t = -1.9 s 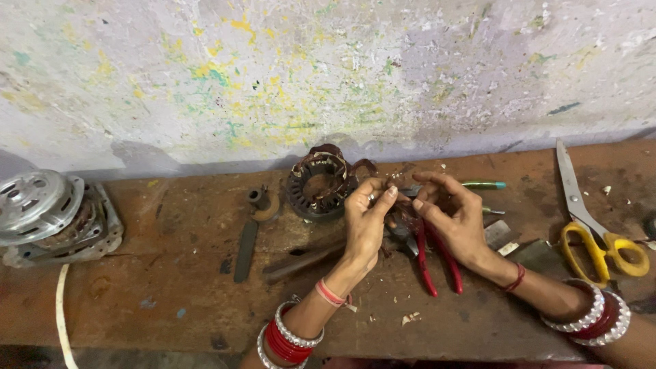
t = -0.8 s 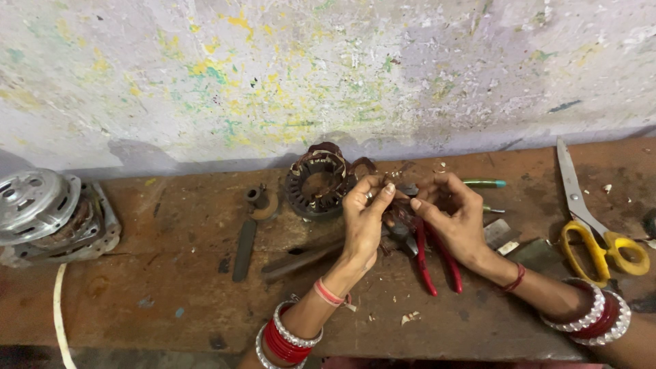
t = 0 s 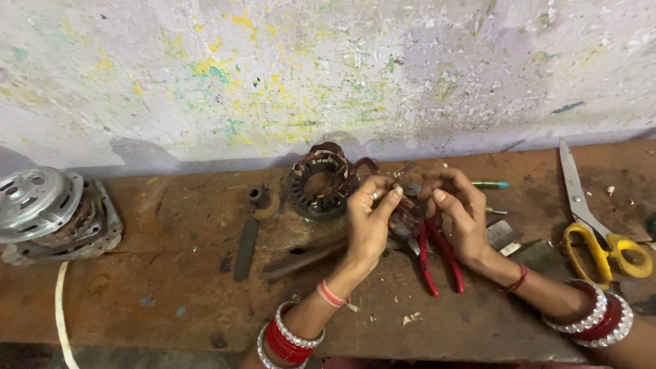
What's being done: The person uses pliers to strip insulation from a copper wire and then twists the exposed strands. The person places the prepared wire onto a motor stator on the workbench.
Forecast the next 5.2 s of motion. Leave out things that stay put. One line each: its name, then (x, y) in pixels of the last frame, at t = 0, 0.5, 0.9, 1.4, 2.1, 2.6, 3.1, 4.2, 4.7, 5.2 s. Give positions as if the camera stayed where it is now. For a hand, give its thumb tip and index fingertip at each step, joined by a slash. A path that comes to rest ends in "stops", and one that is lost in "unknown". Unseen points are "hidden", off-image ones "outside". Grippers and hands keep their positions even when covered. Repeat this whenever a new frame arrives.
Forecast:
left hand: (398, 190)/(400, 189) (401, 194)/(401, 189) (394, 187)/(395, 187) (404, 193)/(404, 189) (398, 191)/(398, 187) (405, 194)/(406, 191) (391, 183)/(392, 182) (402, 191)/(403, 189) (410, 197)/(411, 188) (411, 198)/(413, 191)
right hand: (440, 195)/(428, 175) (432, 204)/(419, 198) (415, 206)/(417, 207) (423, 196)/(423, 186) (432, 193)/(424, 186) (427, 197)/(425, 198) (425, 202)/(421, 203) (432, 196)/(422, 176) (430, 196)/(421, 175) (428, 193)/(422, 182)

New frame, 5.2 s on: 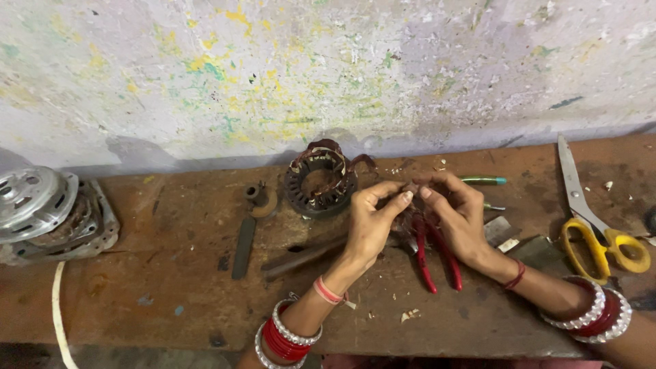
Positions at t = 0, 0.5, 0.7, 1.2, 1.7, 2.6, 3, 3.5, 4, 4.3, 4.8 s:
right hand: (426, 191)/(420, 180) (425, 193)/(420, 187) (425, 192)/(420, 186) (424, 193)/(418, 187) (439, 184)/(427, 178) (425, 193)/(421, 192) (455, 167)/(446, 167) (430, 189)/(422, 183) (430, 191)/(420, 177) (430, 196)/(424, 172) (428, 193)/(417, 172)

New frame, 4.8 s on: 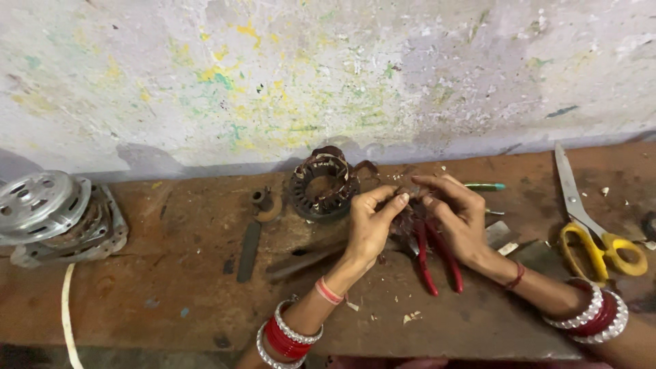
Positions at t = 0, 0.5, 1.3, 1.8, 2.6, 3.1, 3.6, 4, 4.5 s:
right hand: (428, 199)/(417, 178) (425, 203)/(414, 180) (429, 210)/(418, 174) (419, 208)/(408, 179) (417, 211)/(403, 183) (416, 210)/(403, 184) (421, 207)/(409, 176) (416, 207)/(407, 179) (419, 205)/(407, 181)

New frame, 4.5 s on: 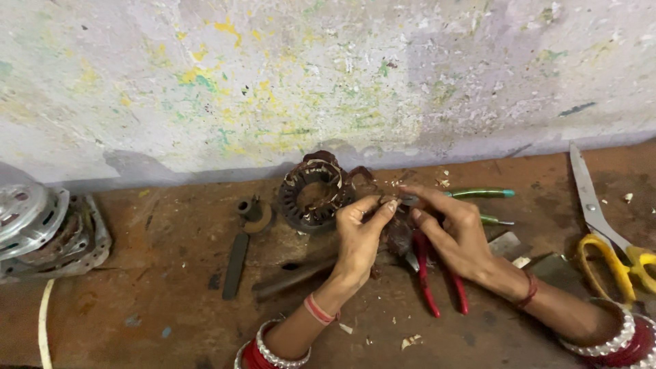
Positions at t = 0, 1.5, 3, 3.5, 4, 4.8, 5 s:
right hand: (419, 214)/(406, 187) (422, 210)/(416, 190) (409, 217)/(409, 210) (411, 216)/(410, 210) (411, 219)/(411, 216) (420, 210)/(416, 208) (422, 213)/(413, 187)

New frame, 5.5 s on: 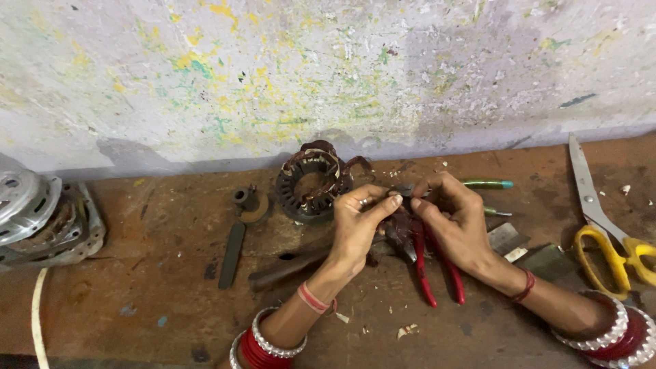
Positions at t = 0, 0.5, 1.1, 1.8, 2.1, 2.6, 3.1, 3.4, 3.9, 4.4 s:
left hand: (397, 200)/(397, 197) (397, 199)/(401, 195) (396, 198)/(400, 195) (395, 195)/(398, 197) (402, 204)/(405, 202) (412, 220)/(409, 213) (411, 215)/(412, 208) (403, 206)/(406, 201) (402, 202)/(405, 195) (401, 200)/(404, 195)
right hand: (418, 203)/(416, 195) (416, 198)/(416, 197) (421, 192)/(410, 184) (421, 202)/(418, 205) (429, 196)/(421, 186) (419, 197)/(420, 202) (422, 193)/(415, 198) (414, 197)/(414, 200) (423, 193)/(417, 196) (422, 193)/(418, 196)

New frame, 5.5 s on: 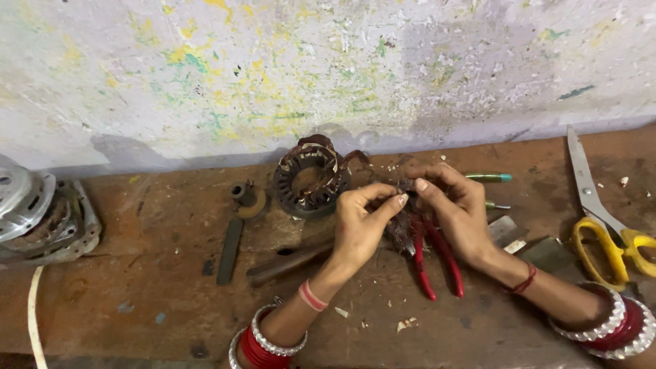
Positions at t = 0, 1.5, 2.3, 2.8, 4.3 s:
right hand: (421, 186)/(411, 175) (419, 189)/(412, 190) (415, 196)/(412, 192) (413, 201)/(411, 194) (418, 193)/(414, 191)

